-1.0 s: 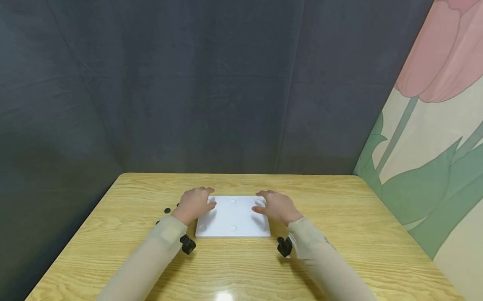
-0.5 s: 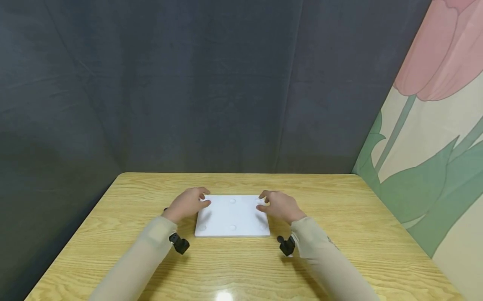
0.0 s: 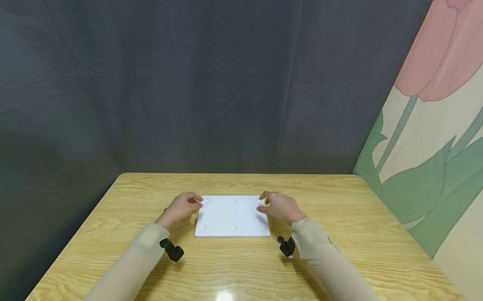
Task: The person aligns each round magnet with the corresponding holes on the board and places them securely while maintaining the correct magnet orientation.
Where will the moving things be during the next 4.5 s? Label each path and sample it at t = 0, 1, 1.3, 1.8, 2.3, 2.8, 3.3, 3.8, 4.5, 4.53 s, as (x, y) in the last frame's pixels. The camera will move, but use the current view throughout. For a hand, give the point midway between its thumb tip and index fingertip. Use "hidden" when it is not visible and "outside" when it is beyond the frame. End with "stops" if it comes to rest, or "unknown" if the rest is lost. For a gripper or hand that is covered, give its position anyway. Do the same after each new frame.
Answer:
left hand: (207, 202) (206, 213) stops
right hand: (264, 205) (262, 205) (262, 205) (262, 205) (265, 202) (272, 199) (279, 204) (285, 215) (286, 230) (286, 230)

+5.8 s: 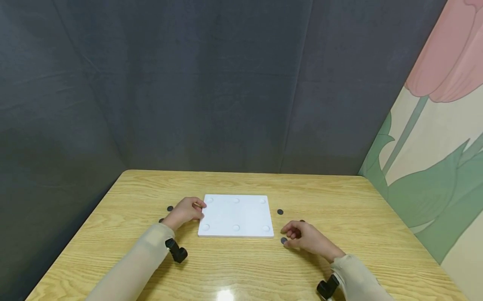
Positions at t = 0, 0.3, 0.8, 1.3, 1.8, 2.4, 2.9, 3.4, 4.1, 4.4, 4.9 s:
round black magnet: (284, 241) (284, 241) (284, 241) (284, 240) (284, 240) (284, 241) (282, 239) (278, 232) (270, 223) stops
right hand: (288, 239) (288, 241) (289, 241) (289, 242) (289, 242) (289, 242) (287, 240) (284, 233) (275, 225) (273, 224) (272, 223)

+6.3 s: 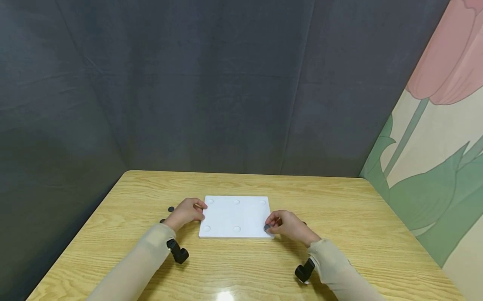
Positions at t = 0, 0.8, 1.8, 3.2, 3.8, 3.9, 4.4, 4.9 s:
right hand: (273, 229) (273, 230) (272, 230) (272, 230) (281, 223) (284, 222) (294, 219) (301, 220)

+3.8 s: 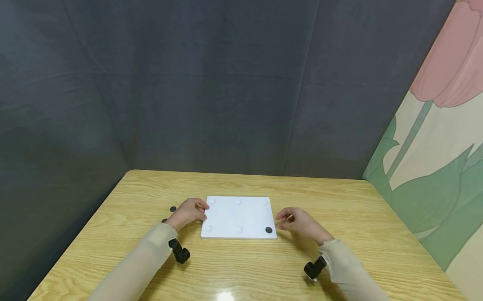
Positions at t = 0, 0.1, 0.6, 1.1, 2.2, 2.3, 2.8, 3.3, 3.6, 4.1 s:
right hand: (283, 223) (285, 222) (295, 220) (303, 221) (310, 225) stops

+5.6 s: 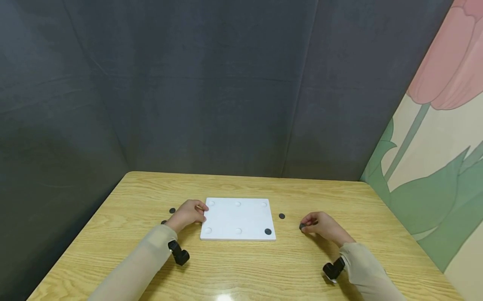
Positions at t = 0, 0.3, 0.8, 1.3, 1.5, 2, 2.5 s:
round black magnet: (302, 225) (298, 222) (292, 219) (283, 214) (279, 211) (272, 202) hidden
right hand: (307, 228) (304, 225) (297, 221) (288, 215) (284, 212) (278, 204) unknown

